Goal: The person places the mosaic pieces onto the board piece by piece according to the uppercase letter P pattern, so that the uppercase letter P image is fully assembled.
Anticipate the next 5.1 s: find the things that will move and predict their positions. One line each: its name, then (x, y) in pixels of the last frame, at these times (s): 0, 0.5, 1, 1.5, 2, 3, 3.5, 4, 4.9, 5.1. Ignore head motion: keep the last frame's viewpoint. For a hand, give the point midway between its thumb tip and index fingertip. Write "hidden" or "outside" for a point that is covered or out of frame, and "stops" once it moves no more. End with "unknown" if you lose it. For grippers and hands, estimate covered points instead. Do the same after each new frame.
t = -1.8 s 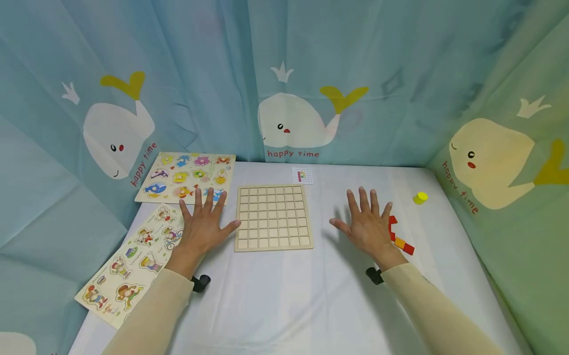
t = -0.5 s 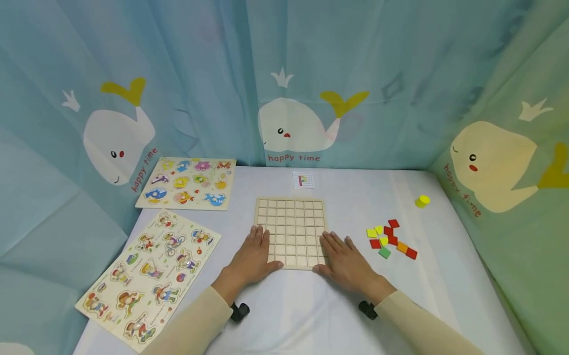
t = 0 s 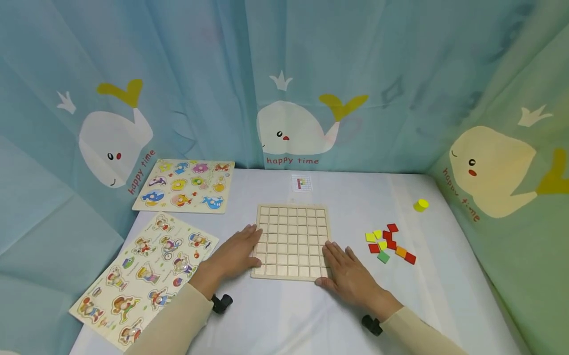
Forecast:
yellow square tile: (378, 234) (378, 234) (378, 234) (378, 234) (376, 231) (373, 227) (365, 220) (365, 220) (362, 218) (360, 215)
right hand: (331, 265) (334, 267) (336, 271) (336, 270) (371, 244) (385, 227) (374, 218) (375, 220) (372, 218) (370, 216)

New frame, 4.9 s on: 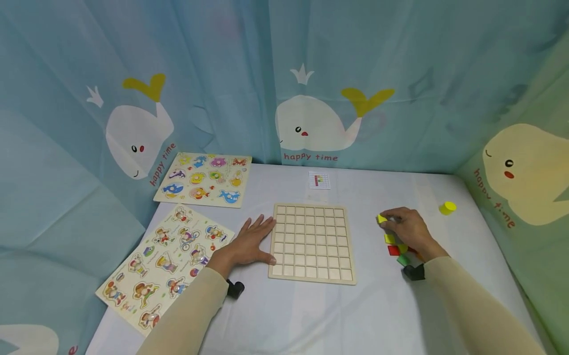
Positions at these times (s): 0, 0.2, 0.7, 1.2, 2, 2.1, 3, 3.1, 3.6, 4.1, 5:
yellow square tile: (381, 219) (379, 216) (369, 210) (355, 208) (338, 213) (337, 213) (325, 214) (324, 214) (322, 220) stops
right hand: (393, 220) (391, 217) (381, 210) (368, 208) (351, 212) (349, 213) (338, 214) (337, 215) (334, 220) stops

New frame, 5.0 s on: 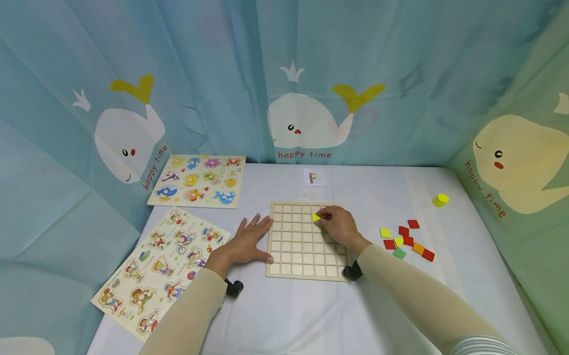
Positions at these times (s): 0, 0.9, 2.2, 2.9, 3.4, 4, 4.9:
right hand: (328, 219) (328, 217) (334, 211) (339, 210) (346, 208) (365, 208) (420, 235)

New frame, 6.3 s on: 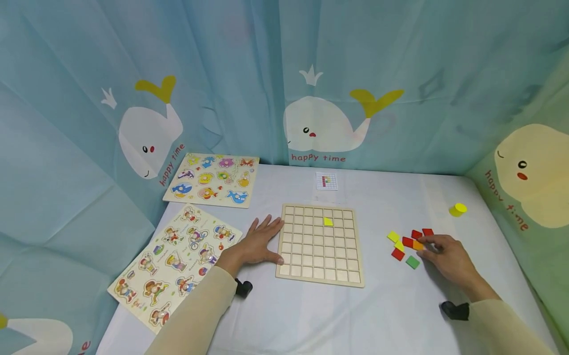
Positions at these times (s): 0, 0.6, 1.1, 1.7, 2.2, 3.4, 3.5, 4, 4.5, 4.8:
orange square tile: (419, 246) (419, 245) (420, 234) (406, 224) (386, 216) (345, 210) (342, 211) (332, 211) (328, 213) (324, 214)
right hand: (432, 248) (434, 248) (434, 236) (421, 225) (402, 217) (360, 210) (356, 210) (347, 212) (341, 213) (338, 214)

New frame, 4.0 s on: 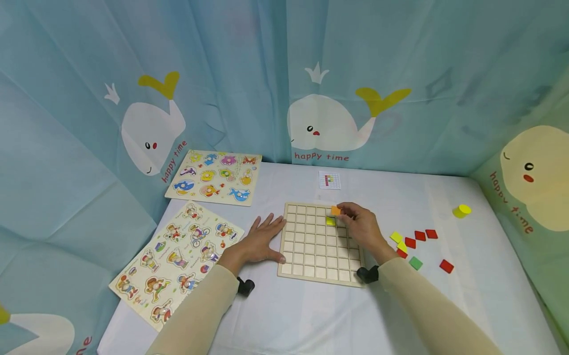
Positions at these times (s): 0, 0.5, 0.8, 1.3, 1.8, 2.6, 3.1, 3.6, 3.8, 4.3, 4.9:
orange square tile: (335, 211) (331, 212) (327, 213) (324, 215) (322, 218) stops
right hand: (350, 211) (344, 213) (341, 214) (338, 216) (335, 218) stops

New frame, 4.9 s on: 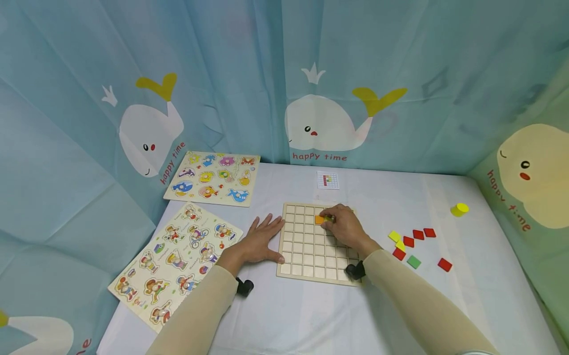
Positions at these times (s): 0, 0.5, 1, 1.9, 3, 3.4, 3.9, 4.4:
right hand: (332, 220) (333, 218) (335, 214) (354, 212) (427, 219) (442, 225) (444, 232) (444, 234)

